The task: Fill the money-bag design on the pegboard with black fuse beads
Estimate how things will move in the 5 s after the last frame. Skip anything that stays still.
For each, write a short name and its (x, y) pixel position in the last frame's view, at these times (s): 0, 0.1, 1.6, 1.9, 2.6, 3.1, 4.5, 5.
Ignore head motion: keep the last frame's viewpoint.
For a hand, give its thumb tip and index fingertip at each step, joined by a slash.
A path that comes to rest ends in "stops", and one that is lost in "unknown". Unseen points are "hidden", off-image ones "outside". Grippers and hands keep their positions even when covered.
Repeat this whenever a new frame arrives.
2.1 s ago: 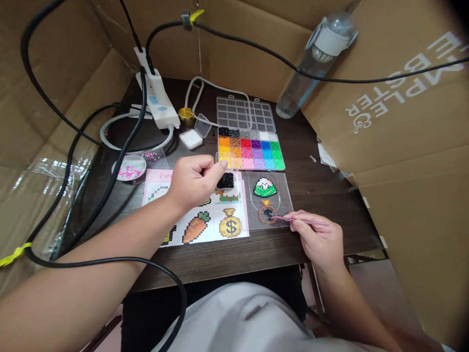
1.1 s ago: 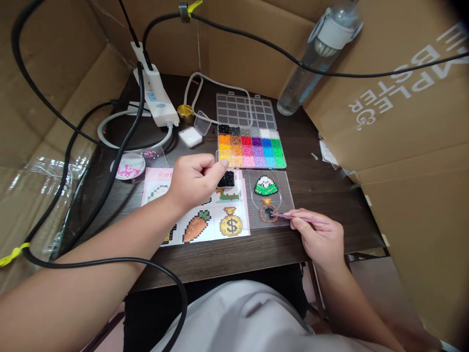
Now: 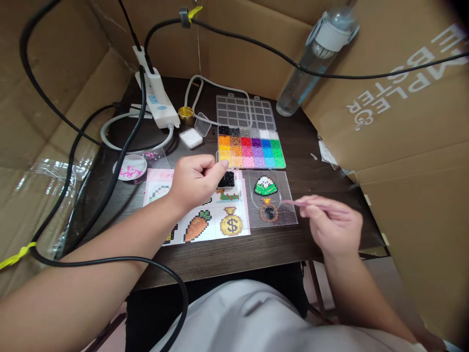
pink tweezers: (311, 205) (327, 194) (288, 150) (288, 151) (284, 151) (284, 151) (253, 170) (251, 174)
right hand: (306, 205)/(308, 204) (312, 195)/(315, 192) (285, 145)/(282, 147) (284, 146)/(281, 148) (283, 146)/(279, 149) (282, 147)/(277, 148) (248, 171)/(243, 173) (242, 178)/(235, 177)

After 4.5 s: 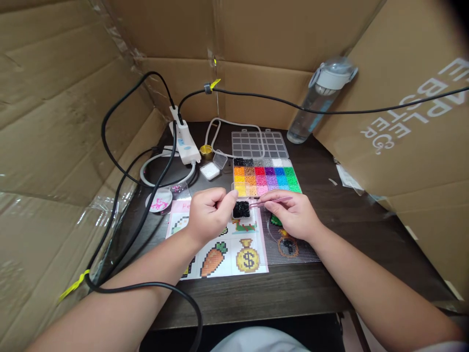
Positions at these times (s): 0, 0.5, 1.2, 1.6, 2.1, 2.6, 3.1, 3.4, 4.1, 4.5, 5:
pink tweezers: (270, 200) (268, 204) (266, 205) (266, 205) (276, 200) (276, 202) (268, 206) (267, 206) (267, 206) (278, 200) (326, 234)
right hand: (264, 202)/(259, 203) (258, 208)/(252, 208) (257, 209)/(250, 209) (258, 209)/(252, 208) (273, 200)/(270, 198) (267, 204)/(264, 204) (259, 209)/(253, 208) (259, 209)/(254, 208) (259, 209)/(254, 208) (273, 201)/(270, 201) (322, 235)/(318, 232)

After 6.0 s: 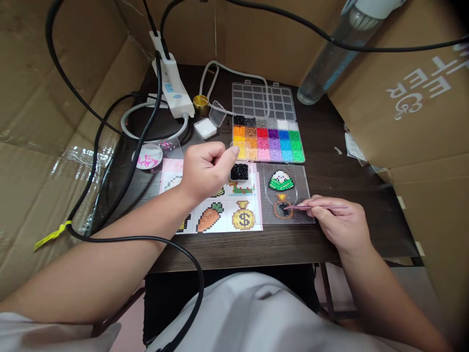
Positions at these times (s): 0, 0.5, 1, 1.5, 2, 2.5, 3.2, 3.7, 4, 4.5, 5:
pink tweezers: (314, 207) (314, 206) (313, 207) (313, 208) (314, 208) (310, 208) (314, 208) (314, 208) (314, 208) (318, 203) (272, 158)
right hand: (310, 209)/(307, 207) (311, 207)/(307, 205) (308, 209)/(305, 207) (308, 210)/(304, 209) (307, 209)/(302, 208) (305, 209)/(300, 209) (308, 208)/(304, 209) (308, 209)/(305, 210) (308, 208)/(304, 210) (318, 204)/(316, 202) (265, 158)/(260, 157)

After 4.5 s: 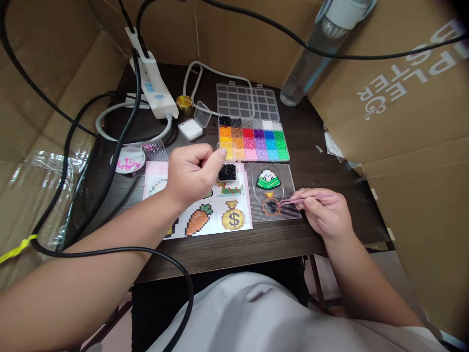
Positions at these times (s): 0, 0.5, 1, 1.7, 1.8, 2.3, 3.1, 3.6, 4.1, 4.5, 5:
pink tweezers: (303, 199) (258, 158) (247, 169) (246, 168) (246, 168) (245, 168) (258, 159) (307, 198) (304, 206) (303, 209) (302, 210)
right hand: (303, 201)/(301, 199) (251, 160)/(246, 159) (240, 170)/(235, 171) (239, 170)/(235, 170) (238, 170)/(235, 170) (237, 170)/(235, 171) (253, 160)/(250, 161) (304, 198)/(302, 195) (297, 209)/(296, 207) (297, 211)/(293, 211) (296, 211)/(293, 212)

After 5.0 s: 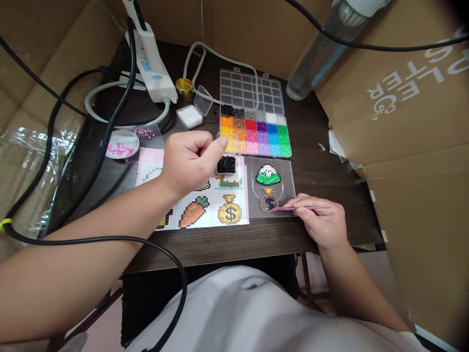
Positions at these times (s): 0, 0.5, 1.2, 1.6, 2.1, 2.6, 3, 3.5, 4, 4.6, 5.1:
pink tweezers: (301, 207) (301, 207) (300, 207) (300, 206) (310, 197) (317, 111) (307, 126) (303, 130) (305, 129) (266, 156) (255, 160)
left hand: (224, 143)/(201, 164) (225, 143)/(199, 164) (226, 144)/(200, 165) (226, 144)/(199, 165) (225, 144)/(200, 167) (222, 142)/(199, 165) (222, 141)/(197, 163) (222, 142)/(199, 164) (221, 141)/(194, 164) (241, 171)/(246, 175) (208, 118)/(212, 128)
right hand: (295, 209)/(292, 209) (294, 207)/(290, 207) (294, 207)/(289, 208) (292, 208)/(288, 208) (308, 199)/(306, 194) (321, 108)/(311, 108) (311, 122)/(311, 124) (303, 128)/(305, 124) (304, 129)/(301, 125) (256, 163)/(253, 159) (245, 162)/(242, 163)

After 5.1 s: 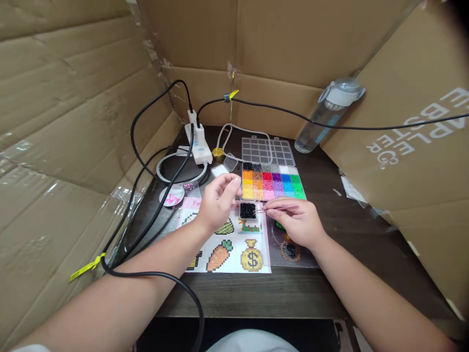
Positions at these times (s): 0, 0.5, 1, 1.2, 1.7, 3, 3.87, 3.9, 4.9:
pink tweezers: (276, 208) (274, 211) (274, 211) (274, 210) (273, 210) (324, 250) (323, 251) (323, 251) (329, 215)
left hand: (241, 180)/(242, 184) (242, 183)/(243, 190) (245, 183)/(243, 190) (245, 183)/(243, 190) (245, 184)/(244, 191) (248, 182)/(245, 189) (248, 181)/(246, 190) (248, 181)/(246, 190) (243, 190)/(228, 204)
right hand: (267, 210)/(265, 210) (267, 212)/(265, 214) (268, 211)/(265, 214) (268, 211)/(265, 213) (267, 211)/(263, 213) (321, 248)/(321, 250) (313, 250)/(311, 252) (313, 250)/(311, 252) (323, 216)/(324, 213)

